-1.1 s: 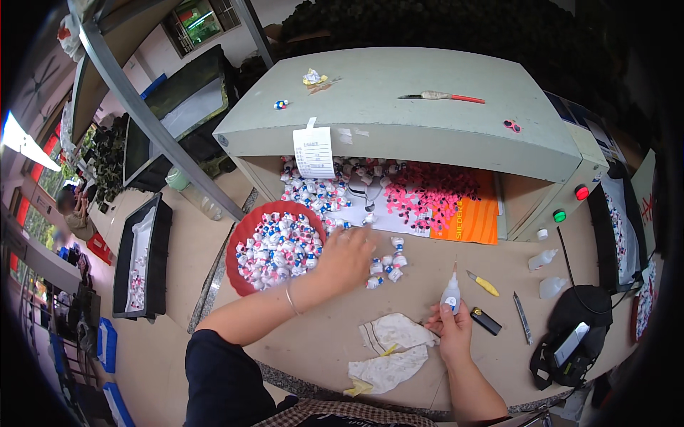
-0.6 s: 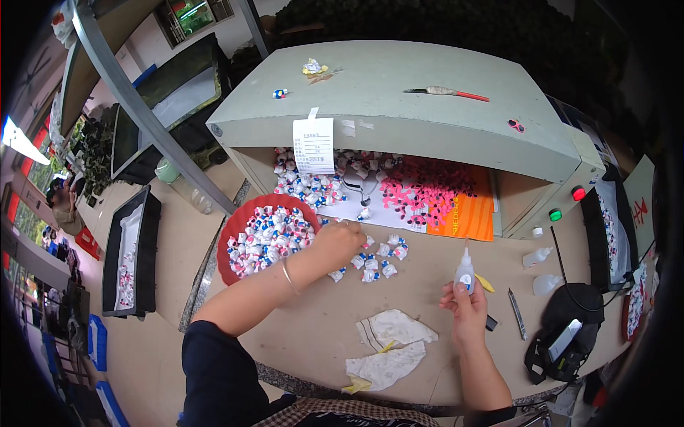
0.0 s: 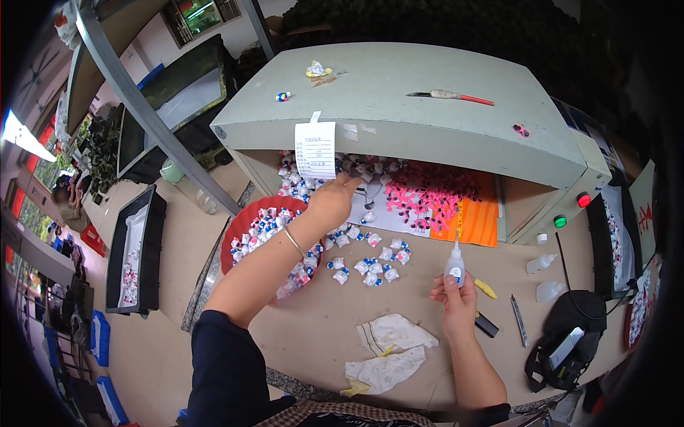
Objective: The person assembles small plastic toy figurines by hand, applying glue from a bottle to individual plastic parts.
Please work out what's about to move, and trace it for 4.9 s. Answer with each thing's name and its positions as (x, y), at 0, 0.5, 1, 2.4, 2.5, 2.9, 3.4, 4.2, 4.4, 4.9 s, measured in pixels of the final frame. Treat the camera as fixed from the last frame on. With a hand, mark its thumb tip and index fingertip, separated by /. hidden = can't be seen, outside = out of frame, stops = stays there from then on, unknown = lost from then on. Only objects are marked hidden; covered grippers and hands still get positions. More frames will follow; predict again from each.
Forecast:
clear glue bottle with needle tip: (455, 268) (458, 269) (455, 288) (423, 312) (425, 314) (430, 319) (428, 318) (425, 318) stops
left hand: (346, 198)/(356, 182) (370, 250)/(382, 242) (341, 278)/(343, 267) (379, 315)/(384, 295) stops
right hand: (450, 276)/(447, 271) (453, 276)/(450, 270) (452, 297)/(449, 289) (428, 316)/(429, 306) (428, 318)/(430, 308) (432, 321)/(437, 314) (430, 320)/(435, 313) (426, 319)/(431, 313) (423, 321)/(429, 314) (422, 324)/(430, 316)

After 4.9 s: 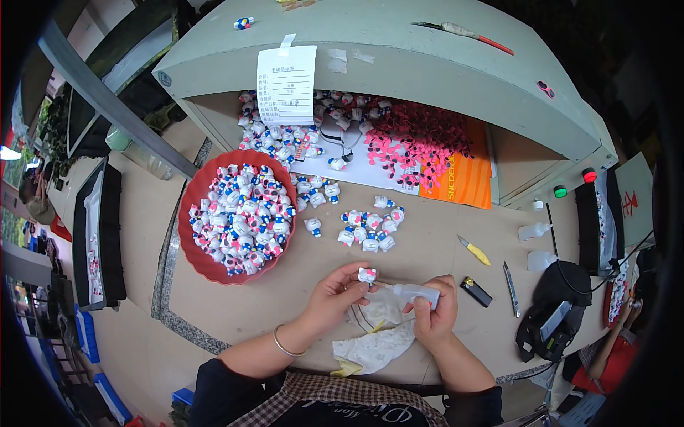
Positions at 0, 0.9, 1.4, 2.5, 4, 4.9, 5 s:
clear glue bottle with needle tip: (416, 295) (414, 293) (415, 296) (407, 176) (406, 285) (400, 292) (399, 292)
left hand: (364, 286)/(367, 263) (368, 290)/(371, 265) (370, 290)/(371, 265) (371, 291)/(372, 267) (368, 291)/(374, 272) (366, 293)/(376, 277) (365, 293)/(376, 277)
right hand: (416, 297)/(424, 288) (416, 295)/(422, 287) (413, 297)/(422, 288) (410, 183)/(409, 169) (384, 287)/(387, 281) (377, 295)/(386, 289) (377, 296)/(386, 289)

